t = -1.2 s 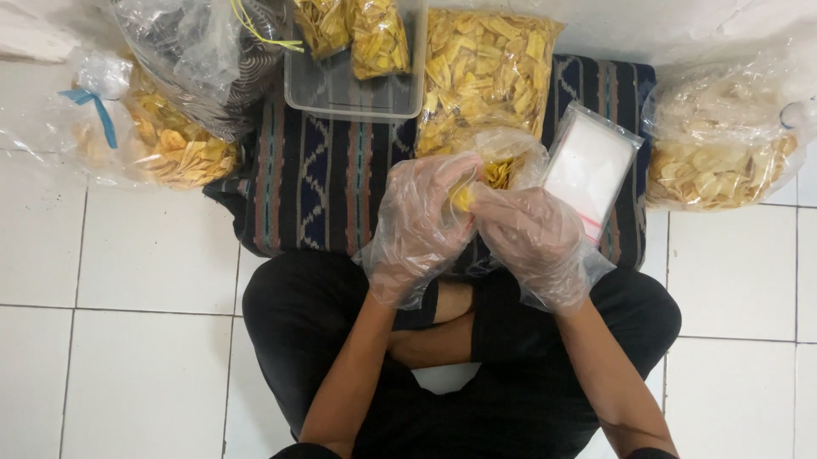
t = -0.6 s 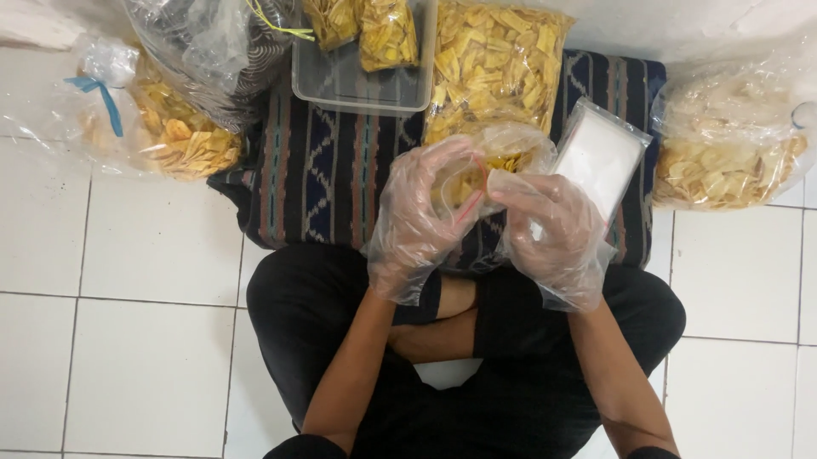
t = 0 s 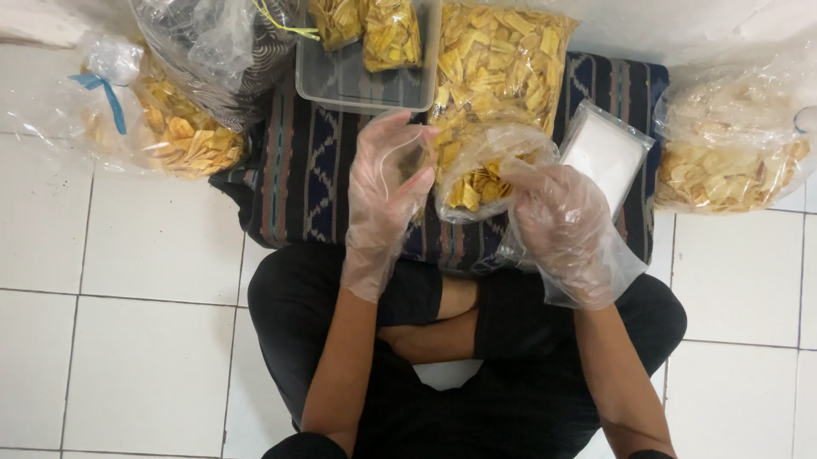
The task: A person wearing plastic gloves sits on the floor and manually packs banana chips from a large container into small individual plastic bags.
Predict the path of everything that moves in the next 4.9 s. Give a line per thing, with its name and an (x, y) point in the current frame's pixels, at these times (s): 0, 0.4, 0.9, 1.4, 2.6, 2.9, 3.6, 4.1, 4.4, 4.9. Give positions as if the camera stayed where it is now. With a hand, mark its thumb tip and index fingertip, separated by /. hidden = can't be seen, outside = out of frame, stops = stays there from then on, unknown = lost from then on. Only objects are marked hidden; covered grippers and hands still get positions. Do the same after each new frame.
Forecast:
small clear zip bag with red seal: (407, 159) (438, 166) (430, 166) (411, 171) (412, 172) (423, 174) (424, 176) (427, 174) stops
left hand: (435, 170)/(411, 112) (464, 186)/(442, 120) (458, 173)/(441, 140) (442, 168)/(416, 125) (446, 171)/(422, 133) (456, 177)/(435, 134) (458, 178)/(440, 136) stops
right hand: (524, 182)/(510, 176) (479, 179)/(508, 166) (478, 187)/(495, 182) (513, 168)/(502, 170) (511, 159)/(514, 159) (508, 159)/(518, 156) (495, 169)/(509, 165) (496, 179)/(506, 175) (503, 173)/(512, 170) (489, 172)/(498, 170)

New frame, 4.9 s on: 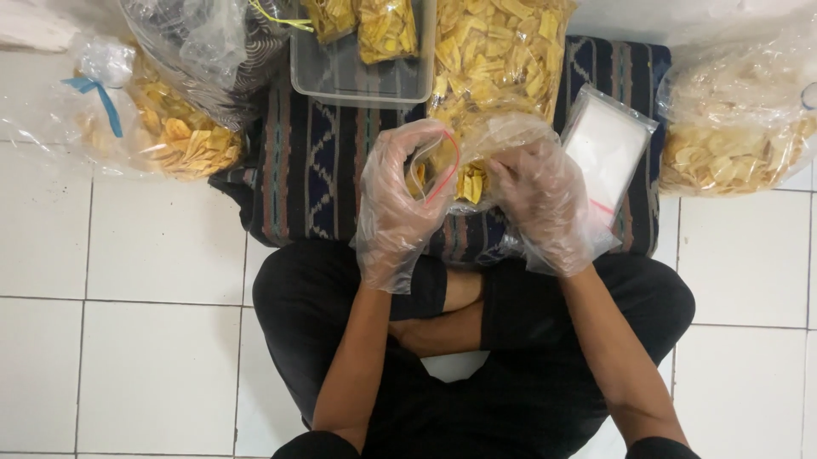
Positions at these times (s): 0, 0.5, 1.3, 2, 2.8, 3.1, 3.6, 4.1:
small clear zip bag with red seal: (433, 167) (441, 168) (459, 185) (462, 197) (466, 204) (471, 205) (473, 197) (467, 186)
yellow banana chip: hidden (513, 166) (479, 183) (471, 197) (481, 205) hidden hidden hidden
left hand: (461, 166)/(443, 127) (468, 174)/(457, 131) (495, 181)/(478, 144) (487, 192)/(496, 158) (486, 192)/(497, 170) (482, 189)/(490, 164) (476, 188)/(476, 156) (483, 180)/(481, 144)
right hand: (490, 162)/(500, 159) (521, 159)/(529, 158) (506, 176)/(498, 175) (475, 191)/(478, 187) (471, 208)/(482, 195) (481, 204)/(490, 203) (472, 184)/(482, 183) (477, 178)/(480, 166)

